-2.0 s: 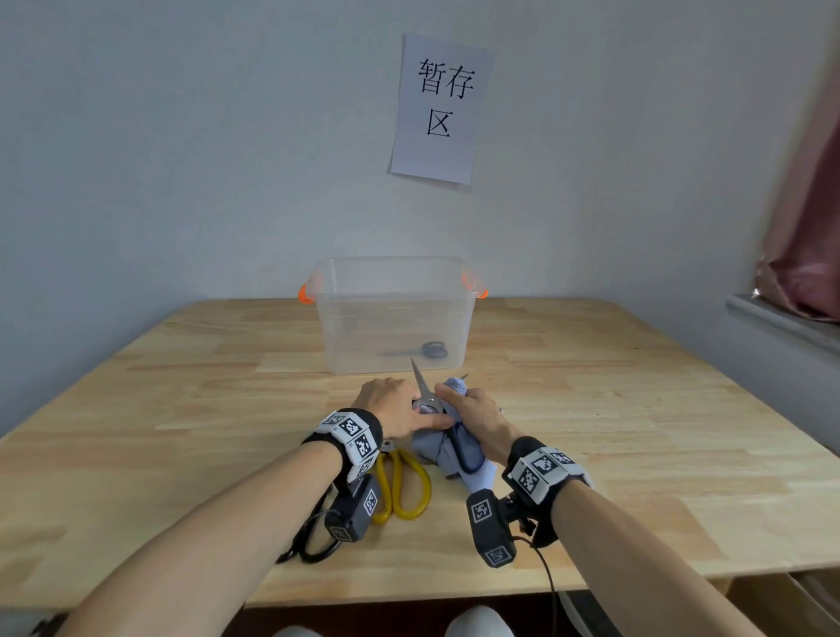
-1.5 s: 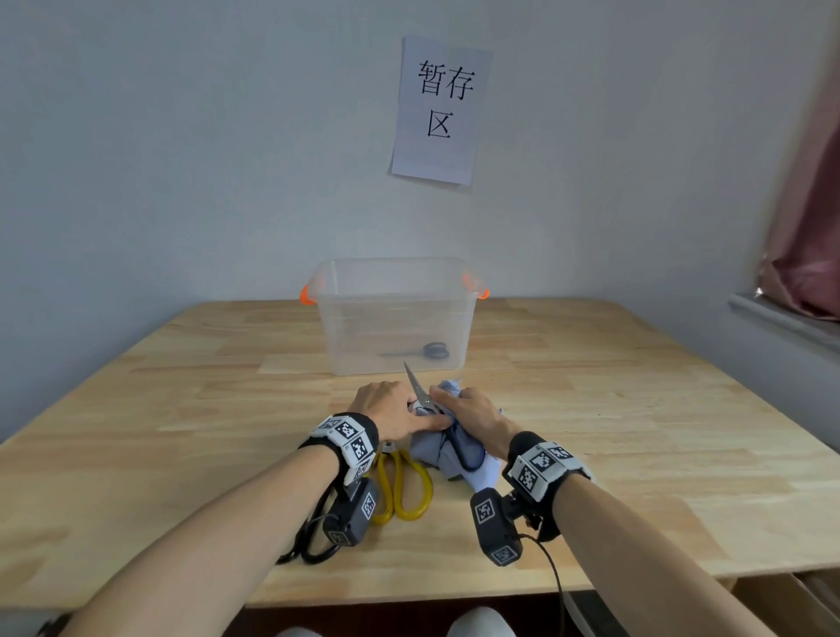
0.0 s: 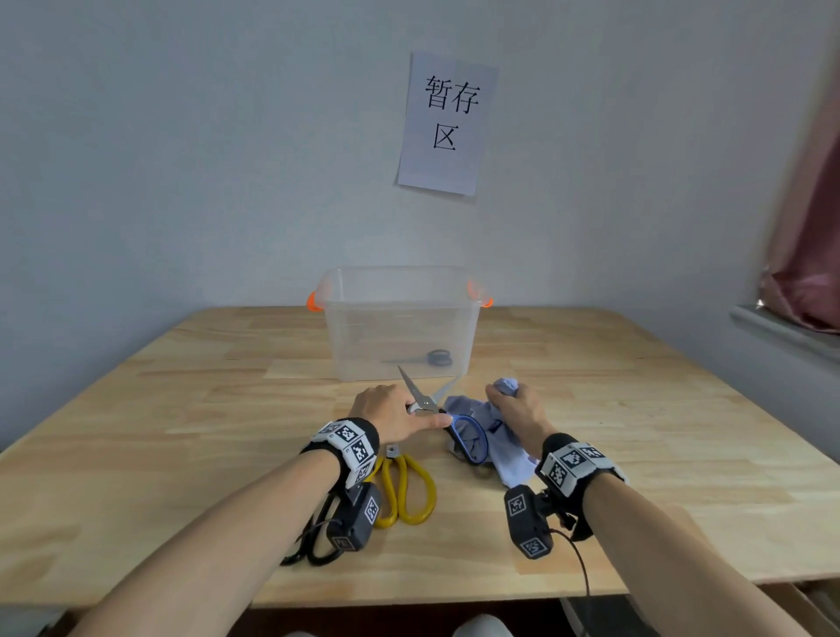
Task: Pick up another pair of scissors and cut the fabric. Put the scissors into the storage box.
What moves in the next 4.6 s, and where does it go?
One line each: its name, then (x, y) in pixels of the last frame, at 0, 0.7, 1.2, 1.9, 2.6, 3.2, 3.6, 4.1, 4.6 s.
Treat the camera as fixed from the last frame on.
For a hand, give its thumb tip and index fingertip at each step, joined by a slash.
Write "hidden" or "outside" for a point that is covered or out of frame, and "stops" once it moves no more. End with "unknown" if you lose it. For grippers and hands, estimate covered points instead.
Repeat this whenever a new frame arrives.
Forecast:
blue-handled scissors: (434, 410) (438, 392) (430, 393) (429, 394) (429, 377) (439, 363) (439, 336) (426, 288) (415, 263)
left hand: (453, 418)/(398, 414) (454, 394)/(426, 409) (434, 379)/(426, 406) (423, 388)/(430, 399) (425, 378)/(424, 384) (400, 350)/(397, 351) (408, 327)/(397, 331) (392, 288)/(386, 293) (384, 265)/(381, 268)
right hand: (487, 394)/(497, 404) (467, 385)/(473, 416) (458, 395)/(460, 423) (454, 399)/(453, 421) (453, 399)/(451, 393) (467, 373)/(465, 374) (457, 339)/(462, 337) (442, 293)/(444, 291) (431, 268)/(433, 265)

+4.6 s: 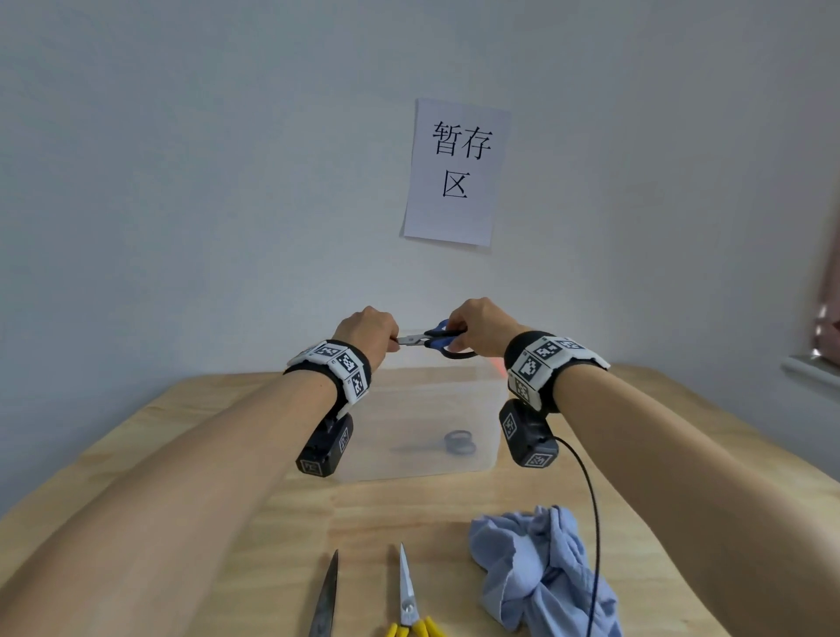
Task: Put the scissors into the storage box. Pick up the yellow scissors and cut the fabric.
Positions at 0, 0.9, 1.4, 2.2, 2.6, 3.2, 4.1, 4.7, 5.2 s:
blue-handled scissors: (430, 339) (422, 386) (430, 409) (443, 446) stops
yellow-handled scissors: (412, 620) (412, 620) (412, 620) (412, 620) (412, 620) (412, 620) (412, 620) (412, 620) (428, 533)
left hand: (392, 341)/(387, 344) (383, 385)/(386, 384) unknown
right hand: (451, 345)/(452, 340) (433, 376)/(442, 384) unknown

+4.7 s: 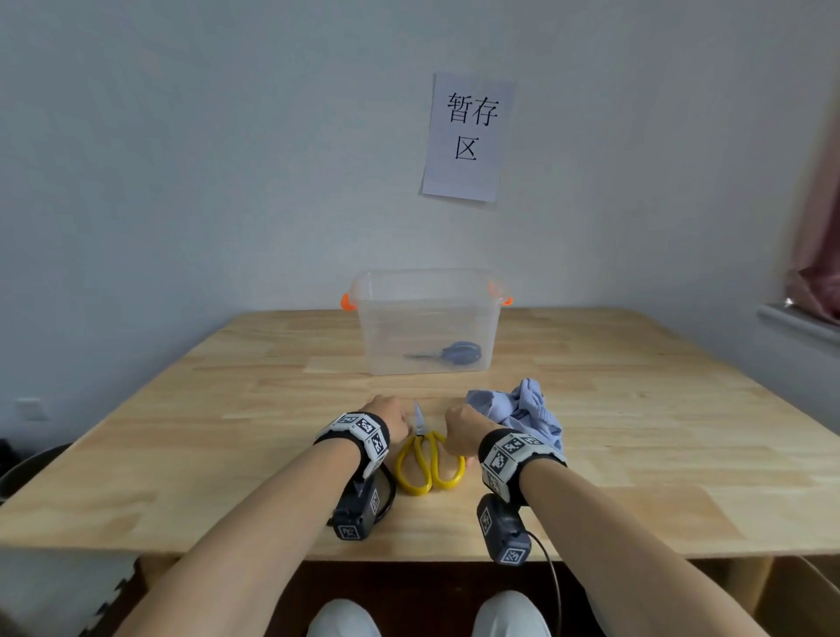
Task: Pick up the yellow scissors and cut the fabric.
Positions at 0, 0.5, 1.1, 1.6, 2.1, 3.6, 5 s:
yellow-handled scissors: (427, 449) (437, 399) (439, 380) (436, 381) (436, 373) (443, 375) (444, 380)
light blue fabric: (520, 412) (520, 412) (520, 412) (489, 417) (496, 405) (483, 417) (482, 403)
left hand: (403, 427)/(397, 432) (444, 390)/(421, 396) (451, 384)/(425, 372) (443, 389)/(427, 373) (444, 379)/(431, 363) (444, 375)/(434, 364) (444, 382)/(437, 369)
right hand: (453, 429)/(454, 423) (459, 393)/(461, 399) (461, 372)/(468, 382) (483, 400)/(497, 410) (490, 357)/(491, 362) (456, 350)/(452, 360) (461, 354)/(462, 348)

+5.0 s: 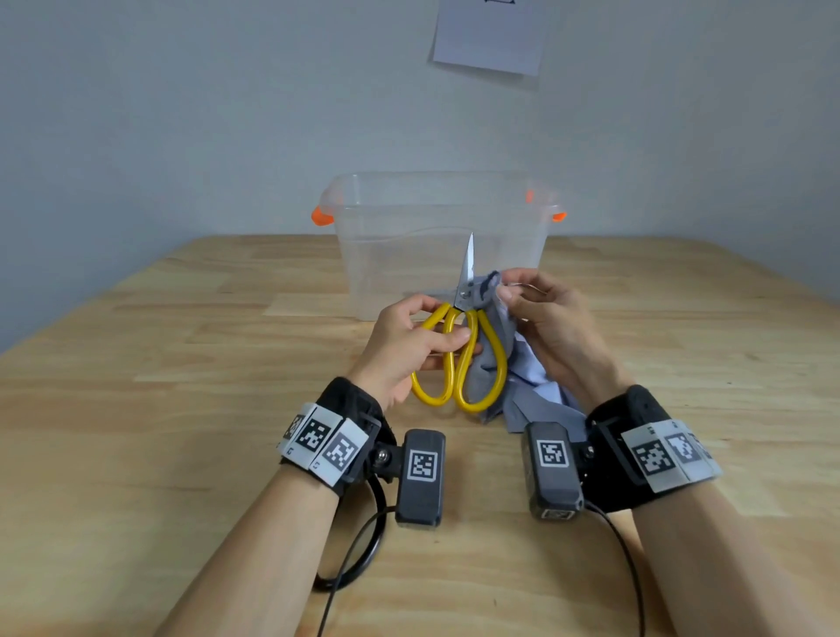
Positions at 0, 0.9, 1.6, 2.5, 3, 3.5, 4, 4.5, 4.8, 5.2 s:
yellow-handled scissors: (462, 331) (463, 332) (463, 340) (460, 337) (462, 341) (468, 339) (467, 344) stops
light blue fabric: (522, 368) (523, 377) (524, 389) stops
left hand: (468, 338)/(456, 316) (470, 341)/(457, 317) (472, 349)/(462, 320) (462, 312)/(458, 321) (472, 347)/(467, 326) (475, 356)/(472, 329) (476, 360)/(473, 334) stops
right hand: (495, 293)/(497, 284) (488, 288)/(476, 305) (469, 309)/(473, 330) (473, 301)/(464, 322) (464, 304)/(479, 329) (469, 292)/(482, 331) (464, 300)/(475, 332) (466, 310)/(465, 331) (465, 304)/(478, 340) (466, 310)/(466, 335)

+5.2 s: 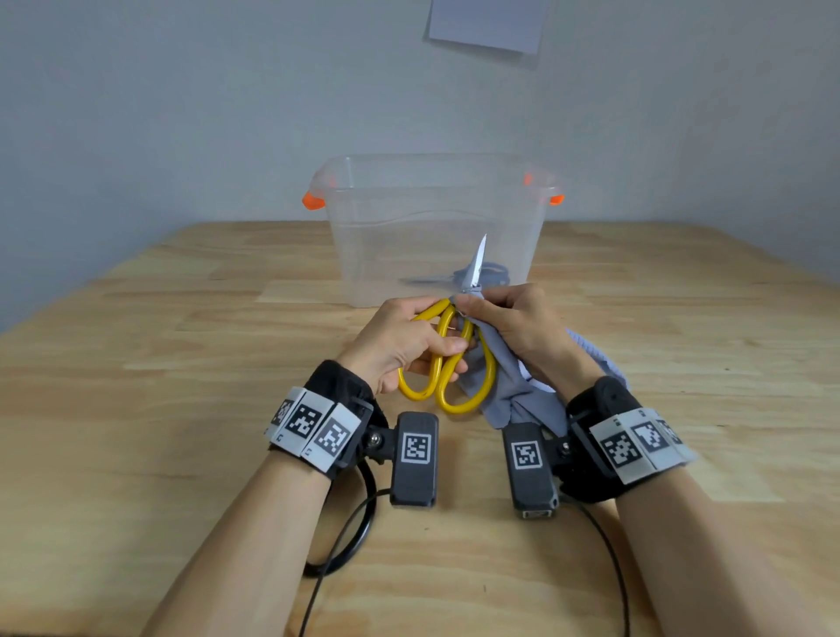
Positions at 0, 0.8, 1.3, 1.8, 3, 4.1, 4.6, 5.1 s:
left hand: (464, 350)/(466, 325) (466, 351)/(469, 330) (462, 347)/(465, 328) (465, 351)/(467, 331) (458, 348)/(458, 332) (458, 358)/(457, 340) stops
right hand: (459, 295)/(460, 321) (460, 285)/(476, 330) (460, 290)/(465, 319) (465, 283)/(482, 332) (458, 296)/(465, 316) (461, 291)/(459, 316) (470, 280)/(468, 313) (477, 274)/(482, 314)

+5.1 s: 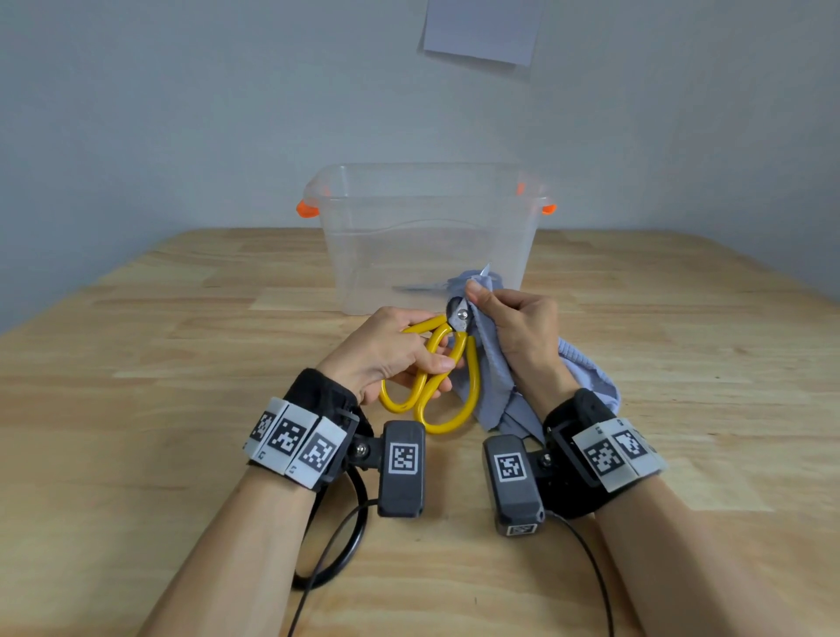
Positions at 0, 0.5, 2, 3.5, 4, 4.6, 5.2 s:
yellow-handled scissors: (441, 351) (432, 349) (441, 361) (452, 366) (439, 345) (441, 351) (443, 356)
left hand: (451, 369)/(456, 349) (449, 361)/(443, 347) (455, 377)/(446, 359) (465, 384)/(460, 366) (455, 357)/(444, 342) (456, 367)/(447, 352) (461, 372)/(450, 357)
right hand: (470, 283)/(475, 322) (450, 301)/(449, 332) (468, 289)/(479, 334) (519, 280)/(516, 314) (477, 296)/(483, 296) (478, 301)/(464, 293) (466, 285)/(461, 325)

